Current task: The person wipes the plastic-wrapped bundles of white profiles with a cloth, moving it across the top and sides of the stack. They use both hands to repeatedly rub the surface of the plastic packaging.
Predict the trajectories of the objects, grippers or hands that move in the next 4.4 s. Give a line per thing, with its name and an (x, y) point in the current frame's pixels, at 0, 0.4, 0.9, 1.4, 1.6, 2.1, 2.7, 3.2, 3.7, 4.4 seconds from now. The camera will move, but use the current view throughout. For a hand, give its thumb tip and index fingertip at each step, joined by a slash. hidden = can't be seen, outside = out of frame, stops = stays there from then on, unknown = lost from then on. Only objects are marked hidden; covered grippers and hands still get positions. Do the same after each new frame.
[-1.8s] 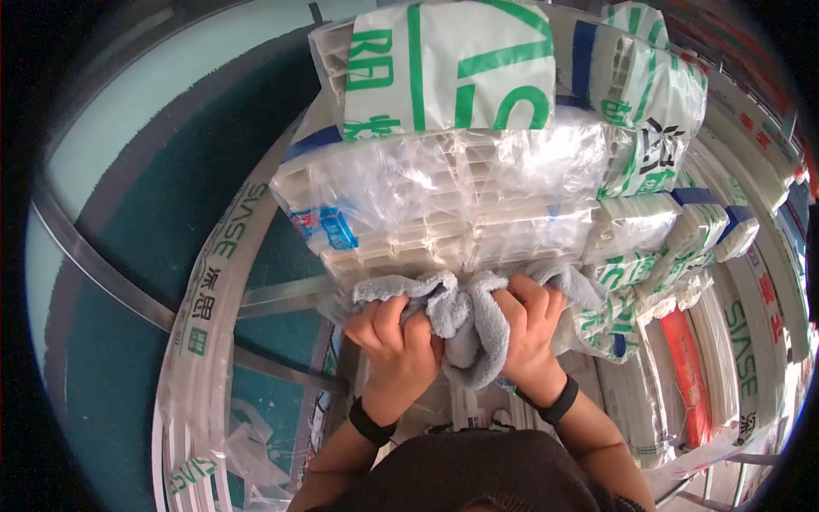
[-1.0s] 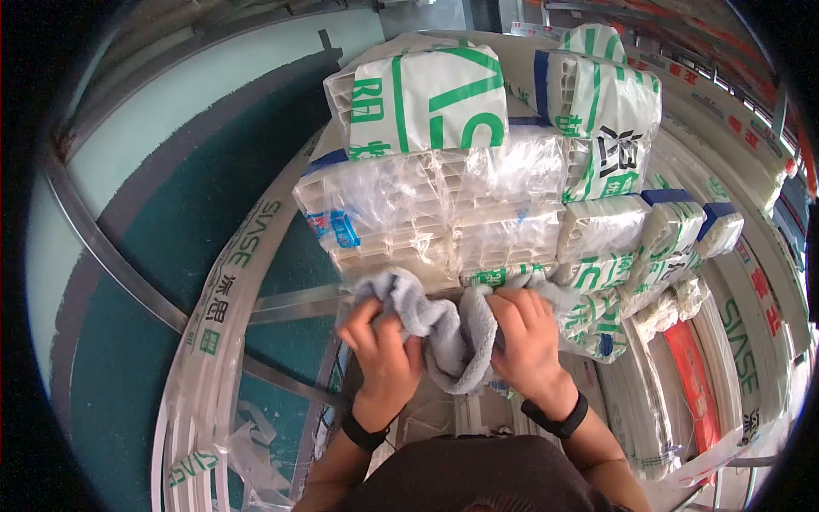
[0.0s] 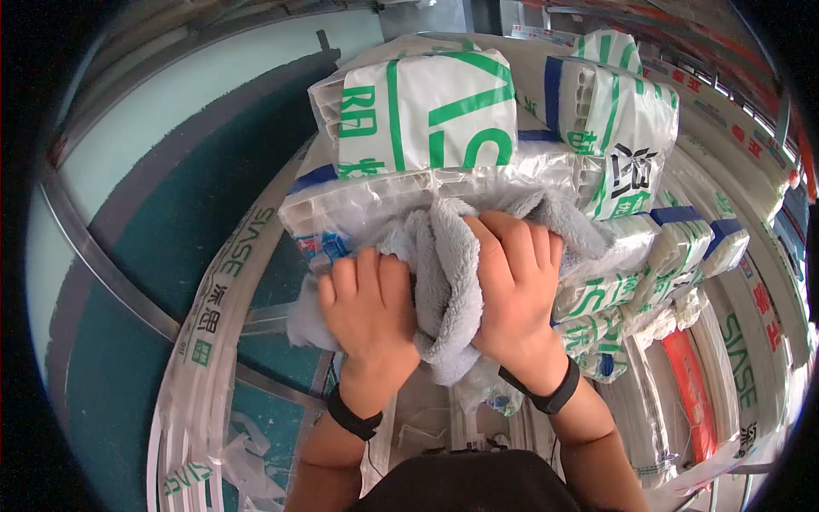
gray fluffy cloth: (444, 275) (447, 313) (459, 338) (406, 273) (422, 231) (423, 239) (447, 320) (457, 357) (433, 232) (452, 274)
left hand: (415, 281)/(396, 266) (422, 325)/(409, 315) (424, 342)/(419, 334) (336, 278)/(300, 253) (361, 219)/(352, 194) (381, 266)/(390, 232) (406, 336)/(404, 320) (424, 376)/(420, 353) (364, 251)/(369, 206) (401, 316)/(397, 281)
right hand: (467, 268)/(464, 214) (465, 305)/(458, 267) (473, 334)/(481, 293) (540, 265)/(547, 227) (509, 221)/(471, 177) (476, 239)/(461, 195) (479, 320)/(469, 299) (491, 352)/(480, 336) (478, 220)/(465, 181) (488, 254)/(474, 221)

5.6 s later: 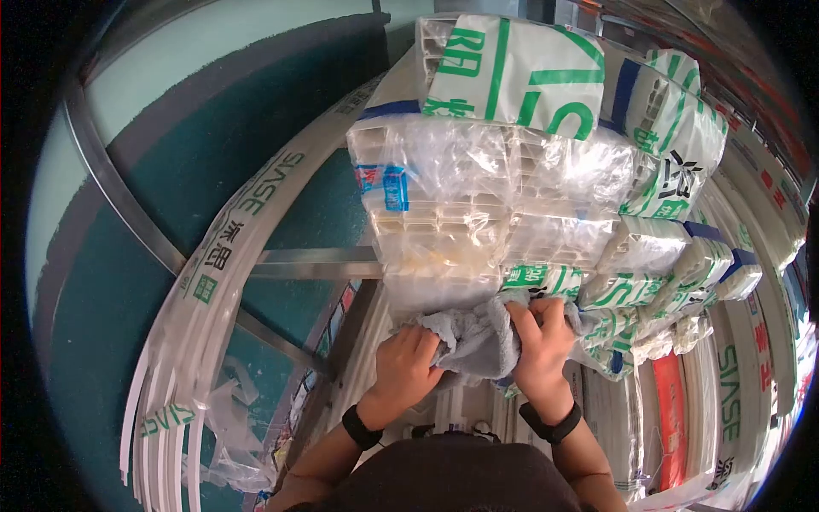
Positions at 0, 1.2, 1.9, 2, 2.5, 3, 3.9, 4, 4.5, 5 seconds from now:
gray fluffy cloth: (476, 338) (502, 251) (479, 331) (479, 329) (510, 179) (505, 226) (480, 331) (479, 333) (495, 184) (506, 139)
left hand: (437, 362)/(435, 340) (444, 286)/(456, 263) (438, 346)/(444, 334) (437, 347)/(444, 333) (406, 168)/(439, 115) (443, 246)/(472, 226) (440, 345)/(450, 336) (436, 349)/(448, 340) (378, 183)/(387, 109) (458, 133)/(473, 62)
right hand: (515, 327)/(511, 303) (532, 230)/(523, 198) (512, 320)/(506, 299) (511, 320)/(505, 299) (571, 161)/(573, 115) (532, 206)/(537, 170) (515, 318)/(508, 294) (515, 320)/(508, 295) (585, 181)/(614, 136) (522, 166)/(534, 88)

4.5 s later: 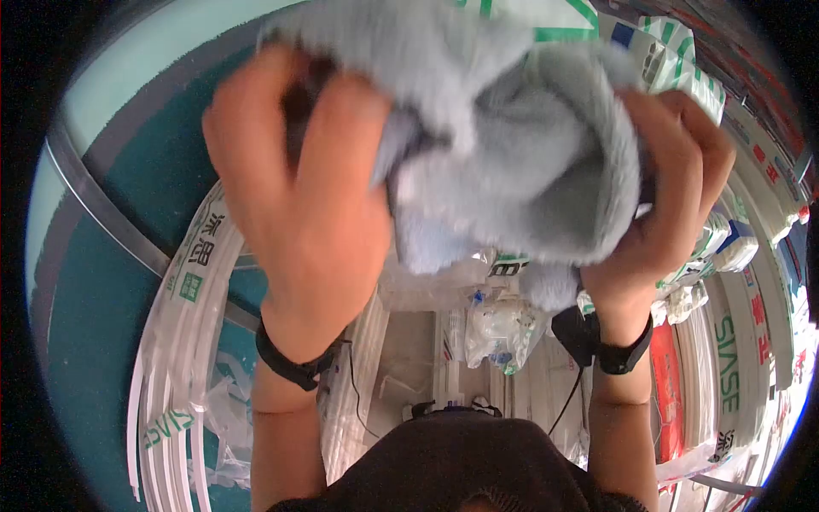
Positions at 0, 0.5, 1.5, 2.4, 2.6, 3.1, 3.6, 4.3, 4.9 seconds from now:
gray fluffy cloth: (486, 147) (494, 102) (483, 271) (491, 126) (490, 138) (479, 215) (473, 276) (467, 311) (470, 203)
left hand: (353, 154)/(358, 69) (440, 96)/(454, 20) (434, 289)/(437, 260) (399, 31)/outside (434, 114)/(429, 52) (431, 239)/(444, 209) (436, 293)/(458, 266) (432, 343)/(439, 316) (349, 172)/(337, 114)
right hand: (585, 144)/(618, 94) (512, 130)/(523, 47) (522, 287)/(499, 258) (529, 76)/outside (498, 105)/(508, 30) (501, 230)/(498, 181) (488, 286)/(487, 251) (482, 317)/(481, 291) (564, 194)/(590, 133)

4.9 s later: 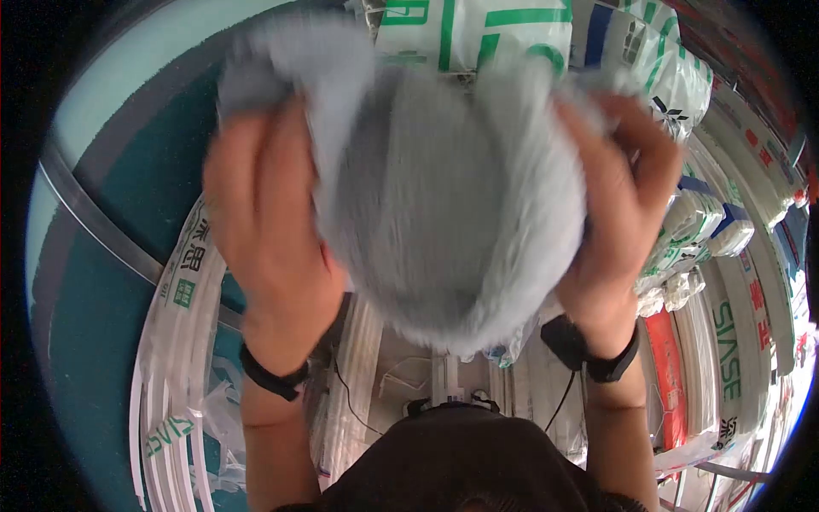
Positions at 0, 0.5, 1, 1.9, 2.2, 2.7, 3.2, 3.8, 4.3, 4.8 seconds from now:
gray fluffy cloth: (442, 192) (469, 122) (474, 198) (467, 291) (467, 309) (453, 207) (473, 81) (462, 201) (466, 269) (467, 307)
left hand: (322, 169)/(306, 111) (420, 64)/(408, 12) (421, 221)/(437, 177) (430, 310)/(436, 293) (430, 347)/(435, 327) (380, 226)/(374, 149) (419, 78)/(401, 29) (417, 234)/(413, 192) (424, 289)/(434, 261) (432, 339)/(432, 317)
right hand: (543, 178)/(563, 112) (487, 48)/outside (501, 193)/(497, 144) (482, 282)/(483, 249) (487, 306)/(478, 272) (533, 191)/(533, 115) (494, 39)/outside (494, 196)/(495, 146) (492, 265)/(487, 226) (488, 303)/(481, 273)

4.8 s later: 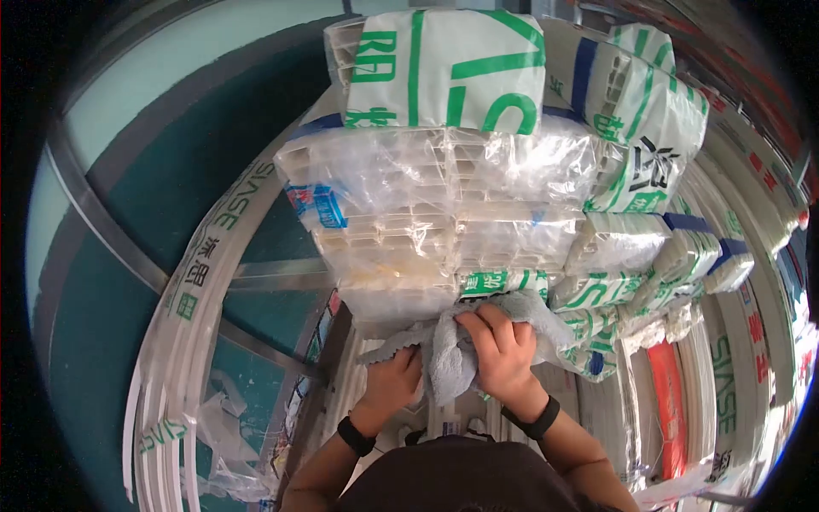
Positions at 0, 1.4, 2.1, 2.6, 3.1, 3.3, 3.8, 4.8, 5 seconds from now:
gray fluffy cloth: (452, 343) (452, 135) (464, 209) (468, 274) (449, 325) (452, 342) (414, 183) (427, 215) (429, 242)
left hand: (418, 371)/(420, 350) (435, 97)/(419, 3) (424, 221)/(422, 171) (405, 296)/(403, 262) (413, 331)/(412, 314) (417, 352)/(416, 336) (321, 187)/(303, 120) (407, 253)/(405, 216) (405, 277)/(405, 247)
right hand: (470, 342)/(463, 313) (508, 110)/(507, 33) (527, 228)/(510, 168) (522, 280)/(512, 241) (492, 338)/(480, 314) (490, 345)/(476, 318) (542, 192)/(577, 90) (470, 230)/(440, 184) (465, 254)/(445, 217)

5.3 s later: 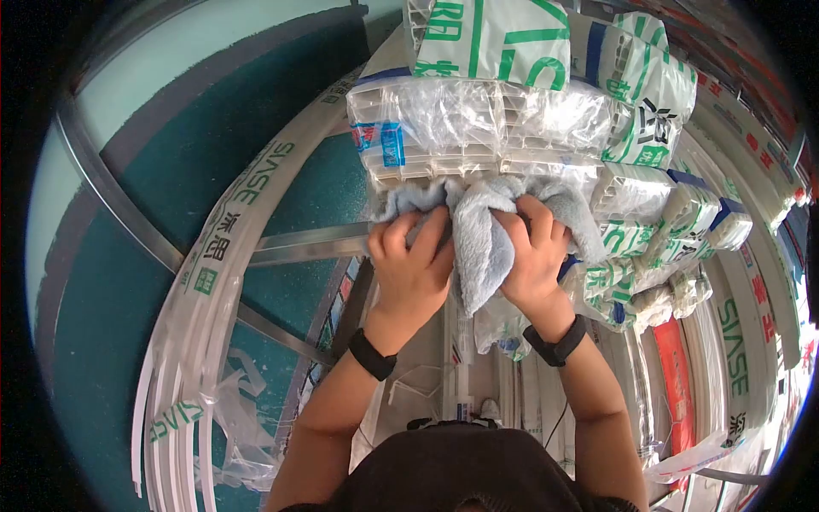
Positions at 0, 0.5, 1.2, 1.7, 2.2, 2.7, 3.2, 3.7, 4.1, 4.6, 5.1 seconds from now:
gray fluffy cloth: (481, 230) (482, 259) (478, 287) (514, 98) (492, 92) (491, 175) (484, 243) (482, 276) (469, 289) (479, 90) (461, 99)
left hand: (446, 252)/(452, 234) (452, 280)/(460, 265) (452, 313)/(454, 289) (457, 104)/(456, 51) (477, 111)/(459, 40) (462, 205)/(449, 151) (449, 275)/(445, 240) (444, 302)/(439, 273) (413, 303)/(411, 281) (409, 91)/(392, 55) (455, 128)/(443, 76)
right hand: (490, 235)/(491, 208) (486, 264)/(501, 239) (490, 293)/(496, 265) (554, 108)/(591, 25) (518, 103)/(518, 34) (515, 195)/(519, 145) (506, 253)/(506, 221) (515, 280)/(514, 265) (518, 284)/(523, 268) (561, 78)/(584, 63) (523, 92)/(481, 39)

